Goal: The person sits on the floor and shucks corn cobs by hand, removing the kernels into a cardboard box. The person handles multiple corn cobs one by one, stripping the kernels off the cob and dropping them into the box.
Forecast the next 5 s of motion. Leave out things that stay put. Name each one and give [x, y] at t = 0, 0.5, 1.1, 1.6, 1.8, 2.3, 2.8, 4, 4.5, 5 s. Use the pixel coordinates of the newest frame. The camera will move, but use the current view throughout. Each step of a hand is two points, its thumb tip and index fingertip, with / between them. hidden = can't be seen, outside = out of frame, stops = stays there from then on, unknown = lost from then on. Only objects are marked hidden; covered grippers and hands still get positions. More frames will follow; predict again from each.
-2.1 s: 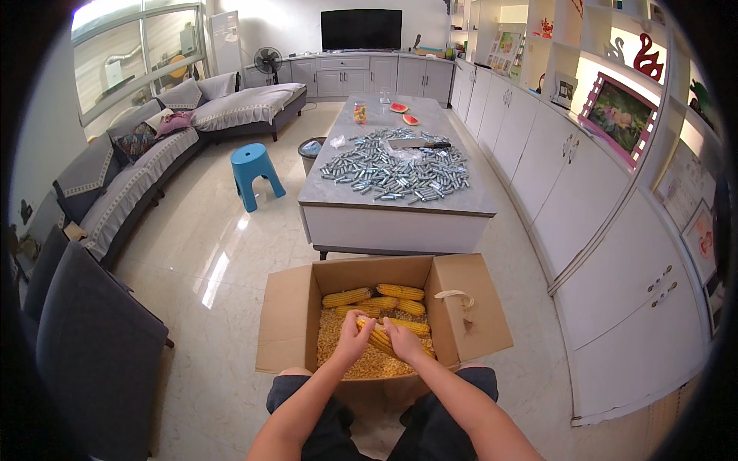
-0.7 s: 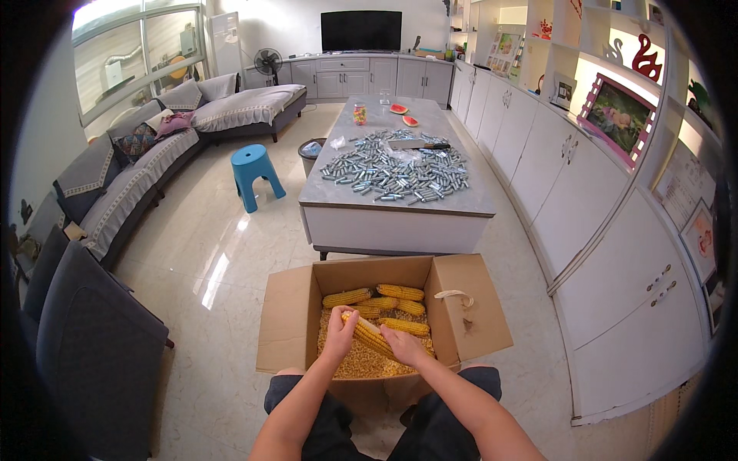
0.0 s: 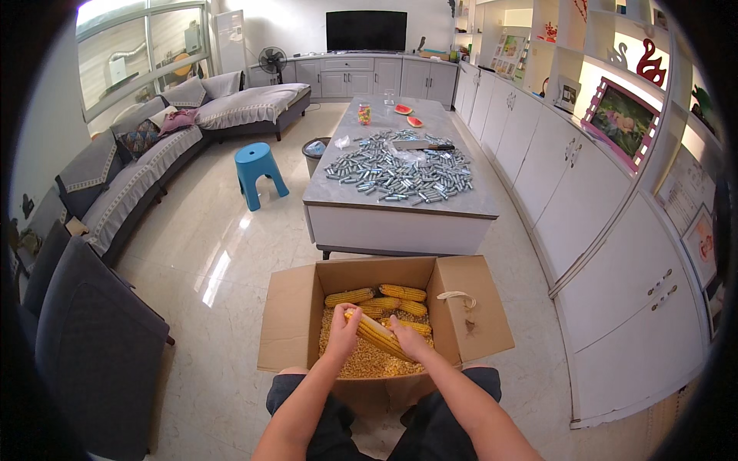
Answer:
partly shelled yellow corn cob: [378, 335] [372, 333] [373, 334] [367, 331] [369, 331] [372, 332] [365, 328] [369, 326] [370, 326] [375, 331]
left hand: [358, 309]/[356, 309] [347, 307]/[347, 308] [351, 308]/[349, 309] [338, 303]/[338, 305] [339, 304]/[338, 306] [343, 304]/[342, 305] [327, 301]/[330, 304] [321, 301]/[326, 306] [327, 302]/[329, 305] [347, 310]/[348, 309]
right hand: [391, 319]/[386, 328] [386, 328]/[388, 335] [386, 326]/[387, 336] [391, 330]/[388, 332] [391, 329]/[392, 336] [388, 328]/[393, 341] [393, 325]/[387, 333] [409, 315]/[391, 323] [404, 316]/[394, 317] [393, 348]/[391, 332]

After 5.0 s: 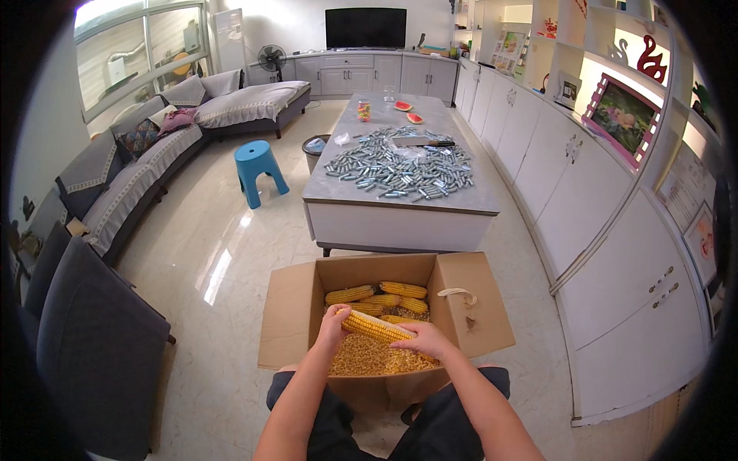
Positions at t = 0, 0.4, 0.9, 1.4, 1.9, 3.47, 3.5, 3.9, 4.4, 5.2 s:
left hand: [347, 307]/[348, 307] [351, 308]/[349, 312] [344, 305]/[353, 309] [349, 305]/[354, 309] [360, 312]/[351, 311] [369, 307]/[357, 315] [369, 308]/[358, 316] [367, 300]/[356, 308] [365, 307]/[357, 312] [350, 306]/[347, 312]
right hand: [393, 346]/[392, 330] [389, 349]/[391, 335] [390, 345]/[391, 335] [390, 347]/[394, 335] [389, 351]/[394, 332] [376, 324]/[376, 329] [377, 323]/[377, 329] [376, 312]/[376, 319] [375, 314]/[378, 325] [377, 324]/[378, 329]

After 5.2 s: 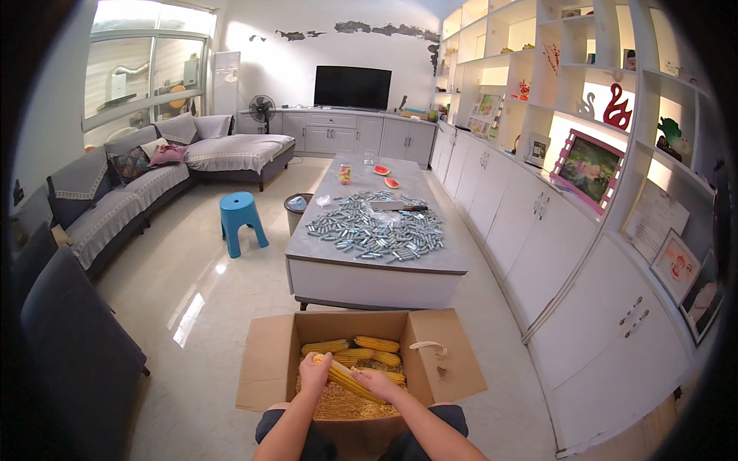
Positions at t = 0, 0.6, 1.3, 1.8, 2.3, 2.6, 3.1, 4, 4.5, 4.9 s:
left hand: [329, 354]/[326, 360] [324, 351]/[322, 356] [320, 351]/[319, 357] [318, 350]/[317, 357] [317, 350]/[316, 358] [313, 350]/[312, 357] stops
right hand: [354, 371]/[354, 377] [356, 374]/[356, 379] [362, 373]/[362, 378] [365, 371]/[364, 375] [366, 371]/[365, 372] [369, 372]/[366, 375] [372, 368]/[368, 372] [377, 365]/[366, 367] [383, 361]/[369, 367] [386, 362]/[375, 368]

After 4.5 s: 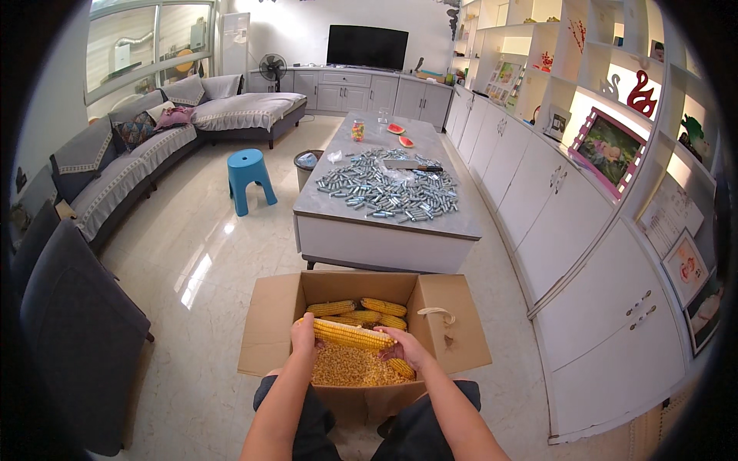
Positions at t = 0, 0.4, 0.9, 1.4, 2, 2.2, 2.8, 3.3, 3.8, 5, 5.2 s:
partly shelled yellow corn cob: [349, 335] [352, 336] [356, 336] [360, 338] [358, 340] [358, 343] [360, 342] [361, 343] stops
left hand: [310, 313]/[314, 321] [314, 313]/[316, 321] [322, 312]/[322, 320] [331, 314]/[335, 314] [335, 315]/[335, 321] [335, 315]/[334, 323] [340, 320]/[339, 320] [338, 314]/[341, 322] [339, 316]/[343, 326] [352, 327]/[343, 324] [352, 325]/[342, 325]
right hand: [390, 327]/[375, 332] [393, 327]/[381, 333] [390, 325]/[384, 336] [381, 335]/[387, 340] [369, 359]/[385, 356] [367, 361]/[386, 359] [373, 359]/[388, 360] stops

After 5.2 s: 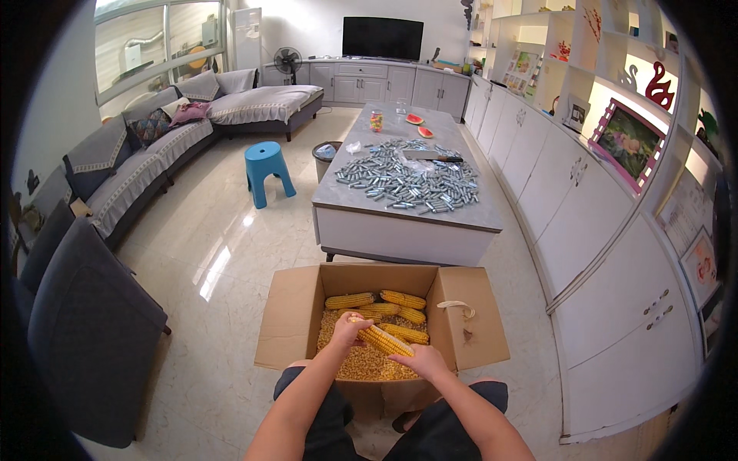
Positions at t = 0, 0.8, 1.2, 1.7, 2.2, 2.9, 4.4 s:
partly shelled yellow corn cob: [383, 340] [377, 338] [377, 338] [372, 336] stops
left hand: [371, 318]/[361, 318] [374, 312]/[365, 315] [372, 314]/[367, 317] [360, 311]/[359, 316] [361, 313]/[357, 316] [351, 311]/[349, 315] [341, 308]/[342, 313]
right hand: [391, 356]/[409, 358] [381, 329]/[379, 328] [386, 322]/[384, 336] [381, 331]/[379, 337] [377, 331]/[379, 341] [381, 331]/[379, 336] [389, 331]/[386, 333]

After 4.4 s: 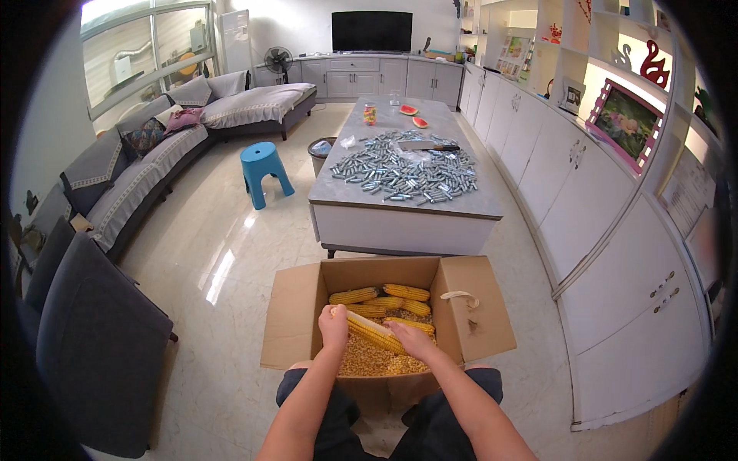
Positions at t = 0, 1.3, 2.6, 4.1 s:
left hand: [341, 306]/[342, 310] [331, 306]/[335, 314] [326, 307]/[332, 315] [363, 309]/[360, 308]
right hand: [390, 326]/[388, 328] [399, 321]/[391, 329] [405, 319]/[394, 322] [399, 351]/[408, 354]

